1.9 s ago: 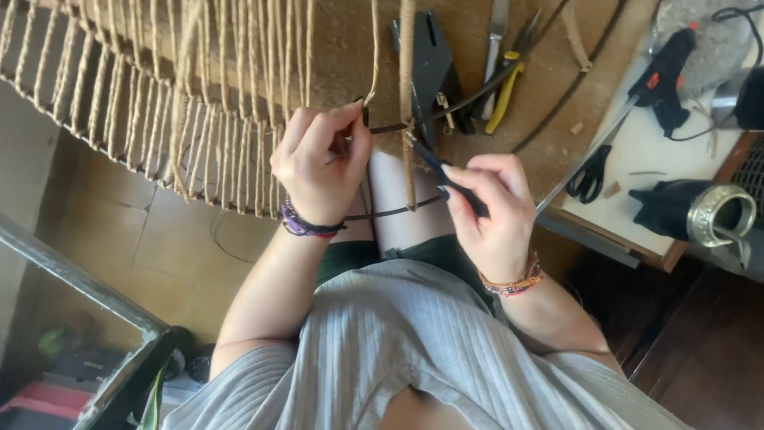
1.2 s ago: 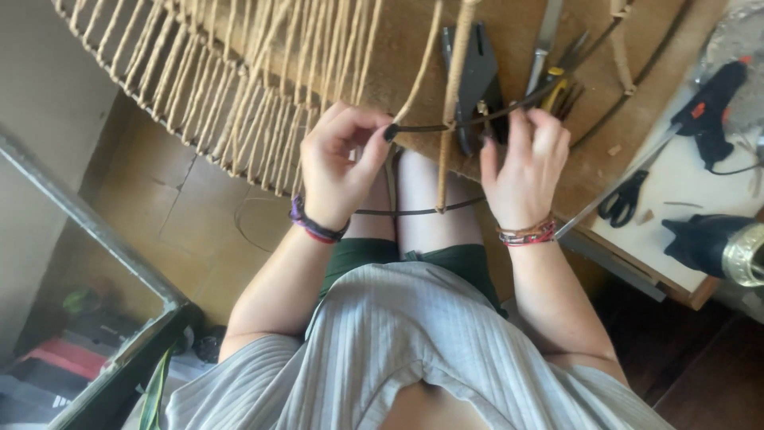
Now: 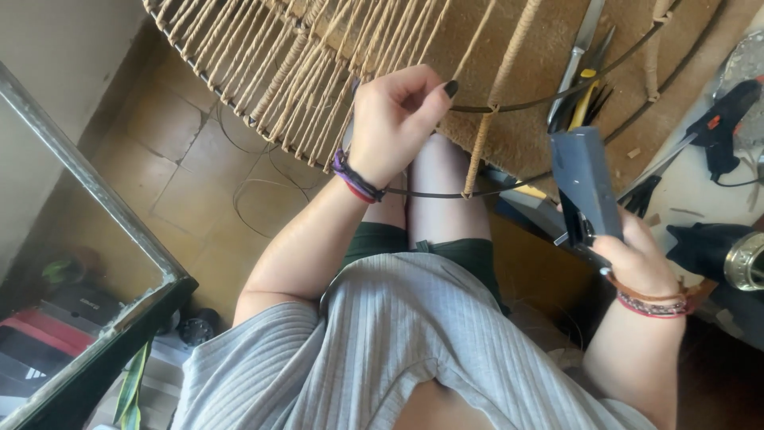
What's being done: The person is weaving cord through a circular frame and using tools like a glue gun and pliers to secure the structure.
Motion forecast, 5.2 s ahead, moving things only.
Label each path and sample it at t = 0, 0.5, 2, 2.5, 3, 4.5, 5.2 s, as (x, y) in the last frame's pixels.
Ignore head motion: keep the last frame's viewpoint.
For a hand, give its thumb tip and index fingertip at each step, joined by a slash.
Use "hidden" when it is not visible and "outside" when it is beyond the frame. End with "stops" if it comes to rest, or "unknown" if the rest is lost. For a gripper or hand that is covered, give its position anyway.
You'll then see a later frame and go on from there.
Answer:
dark grey plier stapler: (585, 185) (531, 150) (493, 149) (502, 151) (543, 189) (505, 48) (505, 48)
yellow-handled pliers: (587, 79) (587, 79) (587, 79) (587, 79) (587, 79) (585, 52) (633, 112)
tan twisted paper cord: (457, 74) (448, 107) (475, 127) (480, 130) (473, 127) (469, 93) (472, 69)
left hand: (443, 94)/(444, 105) (422, 121)/(428, 116) (408, 107)/(419, 116) (423, 119)/(427, 113) (431, 117)/(440, 104) (453, 90)/(461, 68) (448, 68)/(448, 58)
right hand: (594, 235)/(571, 203) (522, 182)/(519, 142) (485, 139)/(492, 124) (502, 177)/(507, 129) (546, 246)/(544, 190) (558, 78)/(598, 60) (610, 156)/(600, 120)

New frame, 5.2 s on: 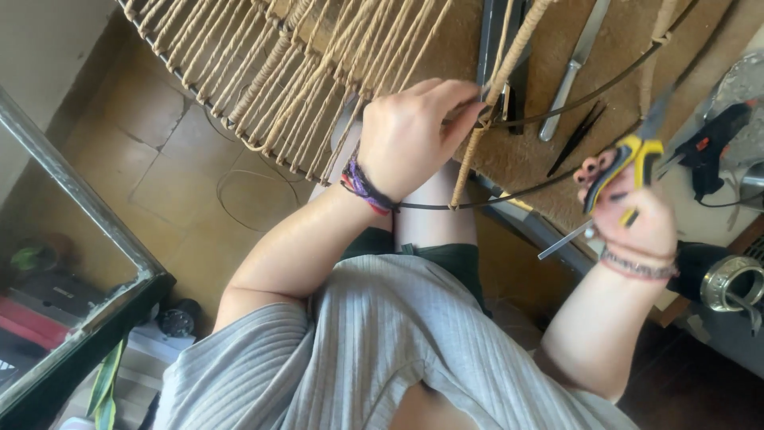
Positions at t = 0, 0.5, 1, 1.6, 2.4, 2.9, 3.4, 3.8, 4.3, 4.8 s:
yellow-handled pliers: (636, 150) (558, 145) (545, 155) (543, 158) (533, 153) (564, 152) (569, 111) stops
small brown paper strip: hidden hidden hidden hidden hidden hidden hidden hidden (669, 294) (640, 247)
tan twisted paper cord: (487, 96) (504, 136) (507, 154) (504, 152) (492, 137) (513, 73) stops
left hand: (472, 102)/(473, 92) (477, 133)/(479, 116) (479, 134)/(481, 129) (478, 137)/(481, 127) (476, 133)/(473, 124) (517, 140)/(533, 136) (652, 267)/(660, 266) (676, 307)/(689, 308) (712, 293)/(682, 307) (629, 239)/(641, 239)
right hand: (613, 193)/(607, 158) (572, 155)/(567, 116) (550, 150)/(545, 118) (542, 152)/(542, 118) (549, 164)/(538, 112) (541, 175)/(576, 152) (626, 273)/(632, 264) (644, 296)/(648, 294) (652, 294)/(646, 284) (694, 216)/(751, 200)

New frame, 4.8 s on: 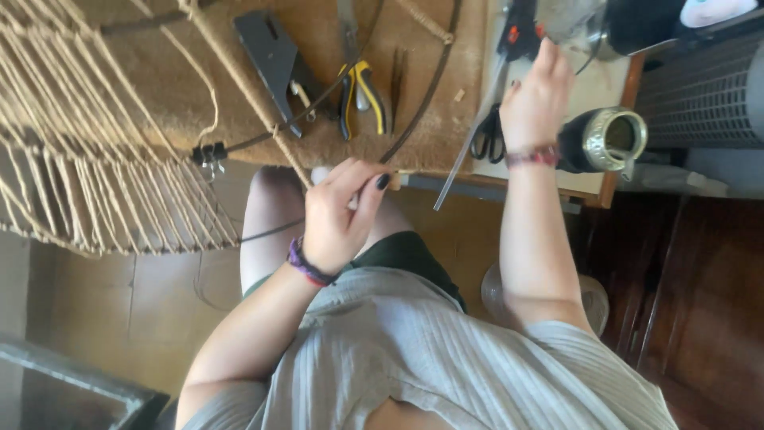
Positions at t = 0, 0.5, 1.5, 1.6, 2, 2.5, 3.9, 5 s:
black and orange glue gun: (522, 30) (545, 8) (388, 237) (364, 245) (310, 257) (308, 254) (335, 213) outside
small brown paper strip: (395, 182) (341, 189) (295, 210) (289, 213) (261, 226) (258, 232) (270, 209) (239, 189)
left hand: (380, 182)/(390, 175) (327, 187)/(337, 192) (271, 197)/(264, 205) (261, 201)/(248, 214) (249, 218)/(235, 230) (248, 217)/(234, 235) (268, 210)/(254, 224) (219, 195)/(227, 188)
right hand: (520, 83)/(545, 38) (531, 51)/(563, 18) (454, 225)/(470, 176) (440, 228)/(453, 183) (409, 225)/(425, 178) (404, 226)/(416, 181) (407, 203)/(423, 161) (524, 15)/outside

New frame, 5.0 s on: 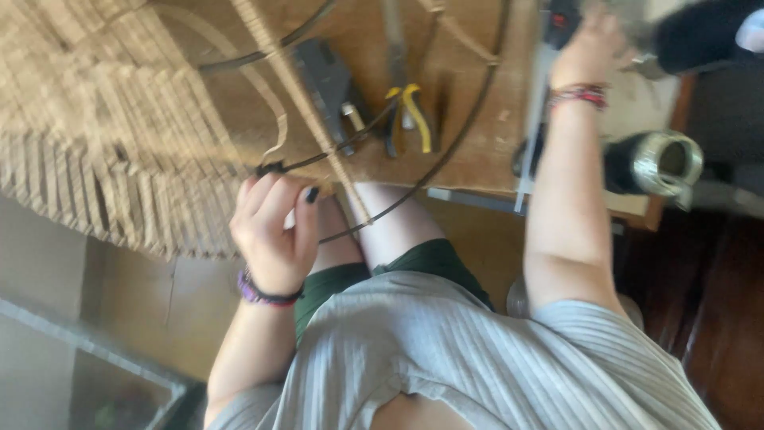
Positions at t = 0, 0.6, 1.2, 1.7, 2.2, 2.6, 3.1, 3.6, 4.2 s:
black and orange glue gun: (563, 21) (488, 78) (488, 78) (488, 78) hidden hidden hidden hidden hidden
small brown paper strip: (326, 191) (236, 200) (237, 224) (238, 242) (240, 248) (278, 277) hidden hidden hidden
tan twisted paper cord: hidden (267, 139) (300, 222) (285, 261) (301, 280) (267, 292) (269, 280) (291, 278) (269, 278)
left hand: (306, 195)/(316, 189) (208, 201)/(230, 200) (218, 238)/(219, 232) (227, 246)/(228, 236) (227, 258)/(234, 247) (252, 276)/(273, 278) (265, 275)/(289, 275) (265, 268)/(286, 274) (251, 272)/(280, 275)
right hand: (583, 39)/(597, 5) (298, 148)/(276, 120) (319, 207)/(312, 215) (303, 268)/(318, 278) (323, 292)/(323, 280) (308, 299)/(308, 290) (299, 298)/(305, 297) (331, 290)/(362, 287) (312, 291)/(318, 292)

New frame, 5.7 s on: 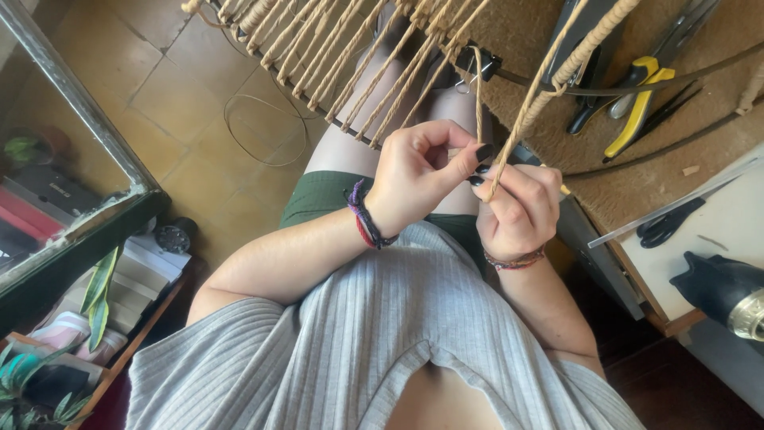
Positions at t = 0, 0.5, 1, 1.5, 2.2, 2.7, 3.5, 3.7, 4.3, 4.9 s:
small brown paper strip: hidden (479, 149) (464, 136) (477, 144) (467, 142) (486, 133) (482, 133) (488, 131) (483, 113) (513, 126)
tan twisted paper cord: (481, 153) (478, 152) (480, 145) (478, 150) (473, 155) (477, 146) (474, 142) (482, 134) (476, 115) (503, 128)
left hand: (483, 149)/(481, 153) (479, 133)/(485, 142) (381, 91)/(397, 131) (470, 136)/(476, 150) (454, 132)/(464, 122) (471, 145)/(472, 127) (474, 155)/(473, 126) (474, 152)/(476, 123) (471, 134)/(467, 81) (494, 157)/(499, 119)
right hand: (472, 177)/(474, 179) (477, 170)/(474, 176) (480, 169)/(478, 167) (471, 171)/(470, 169) (478, 165)/(463, 169) (475, 163)/(459, 168) (491, 130)/(486, 132) (504, 136)/(498, 135) (626, 220)/(662, 219) (646, 236)/(655, 251)

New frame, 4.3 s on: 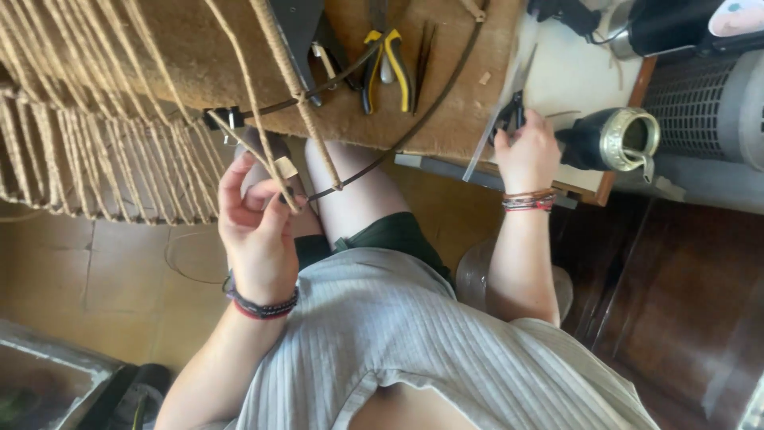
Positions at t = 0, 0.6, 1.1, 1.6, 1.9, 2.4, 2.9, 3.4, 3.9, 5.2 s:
black and orange glue gun: (563, 12) (563, 12) (563, 12) (563, 12) (563, 12) (563, 12) (563, 12) (563, 12) (545, 6) (217, 231)
black-handled scissors: (511, 113) (532, 121) (521, 159) (283, 263) (268, 265) (254, 271) (290, 265) (470, 122) (462, 121) hidden
tan twisted paper cord: (277, 177) (286, 184) (287, 189) (278, 189) (275, 190) (277, 188) (279, 190) (268, 180) (271, 171) (283, 180)
left hand: (284, 194)/(247, 160) (300, 209)/(278, 180) (302, 214)/(280, 184) (291, 206)/(269, 180) (288, 208)/(268, 181) (289, 204)/(270, 179) (290, 206)/(273, 180) (283, 202)/(266, 174) (281, 200)/(267, 169) (294, 210)/(277, 176)
right hand: (500, 135)/(525, 113) (531, 132)/(548, 137) (519, 168)/(526, 130) (343, 262)/(339, 219) (329, 249)/(331, 211) (323, 246)/(326, 218) (358, 247)/(355, 214) (472, 136)/(481, 128) (553, 39)/(576, 3) (380, 189)/(359, 124)

